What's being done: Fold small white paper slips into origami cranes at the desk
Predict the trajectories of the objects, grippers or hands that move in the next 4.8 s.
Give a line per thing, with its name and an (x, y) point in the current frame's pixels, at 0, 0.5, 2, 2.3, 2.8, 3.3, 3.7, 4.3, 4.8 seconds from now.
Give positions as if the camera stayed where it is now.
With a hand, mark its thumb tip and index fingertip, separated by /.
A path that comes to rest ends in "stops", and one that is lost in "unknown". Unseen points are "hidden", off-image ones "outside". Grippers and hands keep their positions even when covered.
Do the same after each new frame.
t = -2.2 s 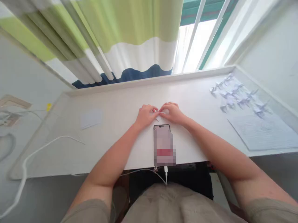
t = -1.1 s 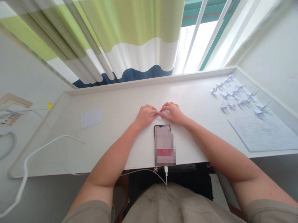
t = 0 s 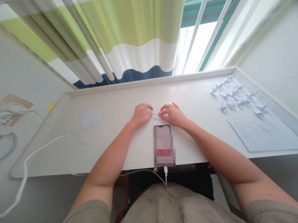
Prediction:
left hand: (152, 113)/(153, 111) (154, 111)/(154, 110) (159, 116)/(158, 115) (157, 116)/(159, 116) (158, 119)/(159, 117) (157, 115)/(157, 115) (158, 113)/(157, 114) (157, 114)/(158, 110) (158, 115)/(157, 113)
right hand: (159, 116)/(158, 118) (160, 116)/(158, 118) (160, 114)/(160, 115) (161, 110)/(161, 112) (160, 120)/(159, 121) (161, 112)/(160, 115) (161, 114)/(158, 111) (161, 113)/(160, 113) (159, 113)/(159, 115)

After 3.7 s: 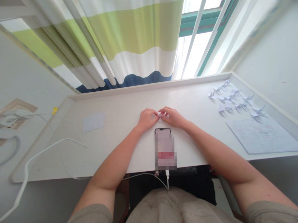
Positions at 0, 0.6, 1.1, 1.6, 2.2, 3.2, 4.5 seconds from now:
right hand: (162, 117)/(158, 114) (161, 116)/(161, 116) (160, 116)/(160, 118) (159, 115)/(160, 116) (160, 114)/(163, 115) (165, 114)/(165, 116) (162, 116)/(161, 115)

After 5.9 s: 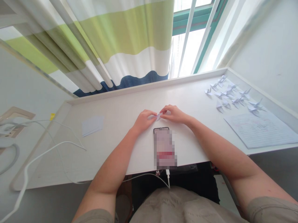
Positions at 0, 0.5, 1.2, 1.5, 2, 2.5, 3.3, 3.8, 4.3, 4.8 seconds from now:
small folded white paper: (158, 116) (156, 114) (157, 112) (158, 112) (157, 111) (160, 111) (161, 110) (162, 111) (160, 111) (159, 115)
left hand: (155, 118)/(158, 116) (156, 111)/(155, 111) (157, 110)/(154, 109) (158, 109)/(158, 113) (158, 107)/(158, 116) (161, 111)/(160, 118) (164, 113)/(160, 118) (165, 113)/(162, 119) (161, 112)/(159, 118) (162, 111)/(160, 112)
right hand: (160, 116)/(160, 116) (158, 113)/(159, 113) (156, 112)/(159, 115) (157, 110)/(161, 114) (157, 108)/(161, 114) (159, 111)/(159, 110) (163, 109)/(162, 108) (166, 102)/(164, 105) (159, 108)/(160, 110) (158, 109)/(159, 109)

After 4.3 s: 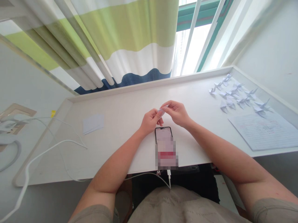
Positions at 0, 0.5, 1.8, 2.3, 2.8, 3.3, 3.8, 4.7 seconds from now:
left hand: (163, 111)/(160, 118) (164, 111)/(162, 111) (165, 112)/(161, 113) (166, 112)/(163, 113) (166, 112)/(163, 113) (165, 112)/(163, 116) (167, 113)/(163, 118) (163, 112)/(161, 107)
right hand: (161, 107)/(162, 109) (160, 108)/(162, 108) (161, 108)/(163, 112) (167, 100)/(166, 104) (164, 102)/(162, 108) (161, 106)/(163, 112) (164, 103)/(166, 114) (162, 104)/(164, 111)

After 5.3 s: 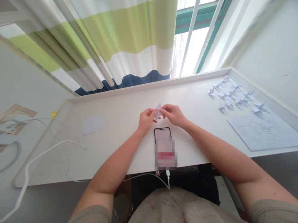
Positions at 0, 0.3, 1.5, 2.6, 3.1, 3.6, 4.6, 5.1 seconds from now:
right hand: (158, 110)/(160, 113) (158, 111)/(159, 109) (160, 113)/(156, 114) (158, 117)/(153, 119) (158, 112)/(156, 110) (159, 112)/(157, 115) (160, 109)/(160, 111) (160, 112)/(159, 113)

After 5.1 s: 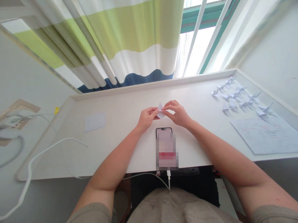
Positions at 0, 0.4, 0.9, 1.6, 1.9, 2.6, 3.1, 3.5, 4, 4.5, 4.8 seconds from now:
left hand: (162, 109)/(161, 110) (160, 112)/(160, 111) (158, 110)/(159, 112) (159, 114)/(161, 111) (164, 112)/(161, 111) (164, 112)/(162, 111) (164, 112)/(161, 108) (166, 114)/(164, 111) (162, 109)/(162, 112) (159, 106)/(163, 112) (162, 109)/(163, 110)
right hand: (162, 112)/(162, 113) (162, 115)/(159, 117) (162, 116)/(159, 120) (162, 114)/(163, 117) (162, 111)/(162, 114) (163, 111)/(164, 113) (163, 112)/(161, 114) (163, 111)/(159, 113) (161, 111)/(160, 114) (161, 111)/(162, 104) (159, 109)/(161, 110)

